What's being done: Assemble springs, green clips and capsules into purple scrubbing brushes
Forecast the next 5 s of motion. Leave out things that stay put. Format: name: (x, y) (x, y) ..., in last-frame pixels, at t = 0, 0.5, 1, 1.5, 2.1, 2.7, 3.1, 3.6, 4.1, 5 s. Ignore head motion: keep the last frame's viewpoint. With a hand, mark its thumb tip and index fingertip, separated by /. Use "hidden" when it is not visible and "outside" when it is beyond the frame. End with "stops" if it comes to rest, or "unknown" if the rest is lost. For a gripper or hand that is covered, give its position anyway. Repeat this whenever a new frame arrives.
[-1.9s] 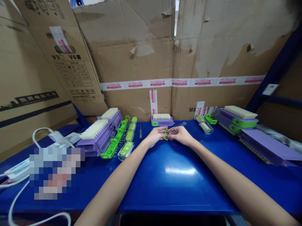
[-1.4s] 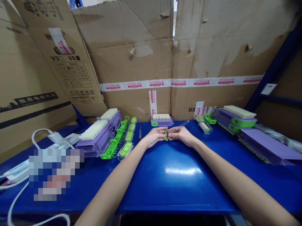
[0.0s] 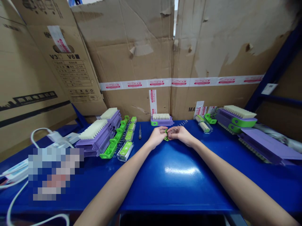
green plastic clip: (166, 136) (166, 136) (165, 132) (167, 130) (165, 128) stops
left hand: (167, 136)/(169, 129) (167, 135)/(169, 129) (167, 133)/(167, 126) (168, 130)/(168, 124) (167, 129)/(166, 122) (167, 128)/(166, 123) (167, 130)/(166, 123) (167, 129)/(168, 123) (165, 130)/(166, 121) (164, 131)/(167, 123)
right hand: (168, 137)/(168, 133) (168, 137)/(168, 132) (166, 133)/(166, 130) (167, 128)/(167, 126) (166, 129)/(167, 126) (167, 130)/(167, 125) (167, 129)/(166, 127) (166, 130)/(165, 127) (166, 130)/(165, 129) (166, 131)/(166, 129)

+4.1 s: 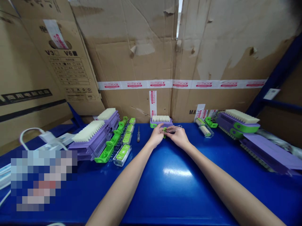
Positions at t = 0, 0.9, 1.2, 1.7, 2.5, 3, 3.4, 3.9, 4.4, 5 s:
metal coil spring: (173, 129) (173, 129) (172, 132) (172, 134) (171, 135) (173, 133) (175, 128) (175, 129) stops

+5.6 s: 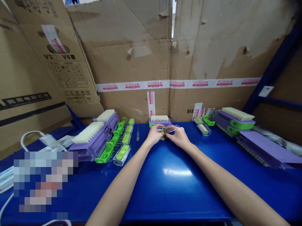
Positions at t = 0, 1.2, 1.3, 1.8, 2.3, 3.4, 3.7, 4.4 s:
green plastic clip: (164, 133) (164, 136) (164, 137) (163, 137) (164, 138) (165, 134) (164, 132) (179, 125)
metal coil spring: (172, 129) (170, 128) (171, 128) (171, 127) (168, 133) (171, 124) (168, 119) (177, 114)
left hand: (165, 133)/(165, 127) (169, 135)/(168, 129) (171, 136)/(169, 130) (167, 136)/(169, 130) (166, 138)/(170, 134) (165, 135)/(167, 128) (165, 132)/(165, 127) (158, 129)/(156, 122)
right hand: (166, 133)/(165, 130) (166, 133)/(166, 131) (165, 134)/(167, 132) (166, 136)/(164, 133) (166, 137)/(165, 135) (164, 130)/(164, 128) (164, 130)/(165, 125) (178, 125)/(178, 118)

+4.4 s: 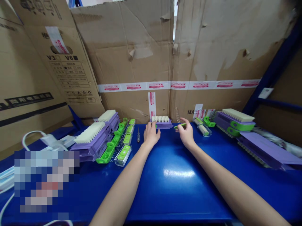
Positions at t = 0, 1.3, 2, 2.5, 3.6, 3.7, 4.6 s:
green plastic clip: (180, 126) hidden hidden hidden hidden hidden (187, 125)
metal coil spring: (177, 115) (179, 127) (177, 128) (177, 127) (176, 127) (175, 128) (174, 122)
purple scrubbing brush: (161, 122) (161, 125) (160, 125) (160, 125) (157, 119) (155, 119) (162, 125)
left hand: (159, 130)/(157, 123) (164, 134)/(158, 122) (164, 133)/(162, 122) (162, 131)/(155, 121) (158, 119)/(154, 120) (159, 120)/(153, 119) (163, 132)/(156, 119)
right hand: (178, 126)/(179, 119) (185, 123)/(185, 124) (184, 126)/(183, 125) (184, 126)/(185, 125) (186, 127)/(185, 123) (185, 127)/(184, 123) (182, 122)/(180, 110)

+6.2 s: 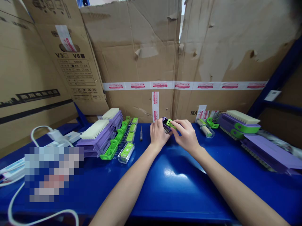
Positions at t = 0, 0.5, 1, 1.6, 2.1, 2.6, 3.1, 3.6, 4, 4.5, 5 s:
green plastic clip: (170, 124) (168, 124) (168, 124) (159, 121) (160, 121) (160, 121) (160, 121) (166, 124) (168, 126) hidden hidden
purple scrubbing brush: (166, 125) (166, 126) (166, 126) (159, 123) (160, 123) (160, 123) (160, 123) (165, 125) (167, 127) (167, 125) (168, 124)
green and cream capsule: (207, 131) (207, 131) (207, 131) (207, 131) (195, 129) (186, 126) (192, 126) (193, 124) (176, 127) (174, 127) (172, 125)
clear plastic capsule cover: (208, 133) (208, 133) (208, 133) (208, 133) (195, 131) (186, 130) (187, 131) (189, 133) (194, 131) stops
left hand: (169, 129)/(164, 119) (167, 128)/(165, 121) (166, 128)/(164, 121) (167, 125)/(153, 117) (167, 126)/(154, 117) (167, 126)/(154, 117) (168, 126)/(154, 117) (171, 130)/(161, 118) (170, 131)/(167, 120) (170, 133)/(170, 122) (172, 131)/(165, 120)
right hand: (173, 128)/(169, 123) (171, 128)/(168, 124) (170, 129)/(168, 128) (186, 123)/(185, 118) (198, 131)/(201, 125) (187, 124)/(185, 122) (185, 126)/(188, 122) (189, 121)/(190, 119) (173, 128)/(173, 120) (171, 129)/(170, 121) (170, 131)/(169, 119)

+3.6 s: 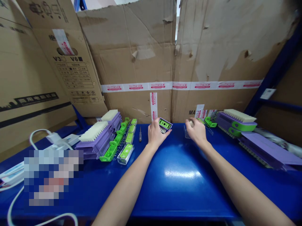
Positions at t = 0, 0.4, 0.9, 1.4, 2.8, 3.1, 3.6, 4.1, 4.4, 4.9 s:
purple scrubbing brush: (164, 126) (166, 127) (165, 125) (166, 124) (168, 126) (167, 127) (168, 127) (169, 127) (170, 127) (172, 124)
green and cream capsule: (191, 123) (174, 127) (171, 127) (168, 125) (158, 123) (158, 124) (159, 125) (159, 125) (161, 123) (162, 119)
left hand: (170, 130)/(160, 119) (169, 131)/(166, 120) (168, 133)/(168, 122) (171, 131)/(164, 120) (156, 118)/(161, 120) (157, 119)/(161, 121) (160, 121)/(162, 121) (160, 120)/(161, 121) (161, 119)/(164, 121) (163, 120)/(159, 122)
right hand: (187, 121)/(189, 119) (172, 128)/(172, 120) (169, 129)/(169, 121) (168, 131)/(167, 119) (168, 133)/(172, 117) (168, 134)/(171, 118) (169, 132)/(172, 119) (169, 132)/(172, 120) (169, 132)/(173, 119) (171, 129)/(176, 118)

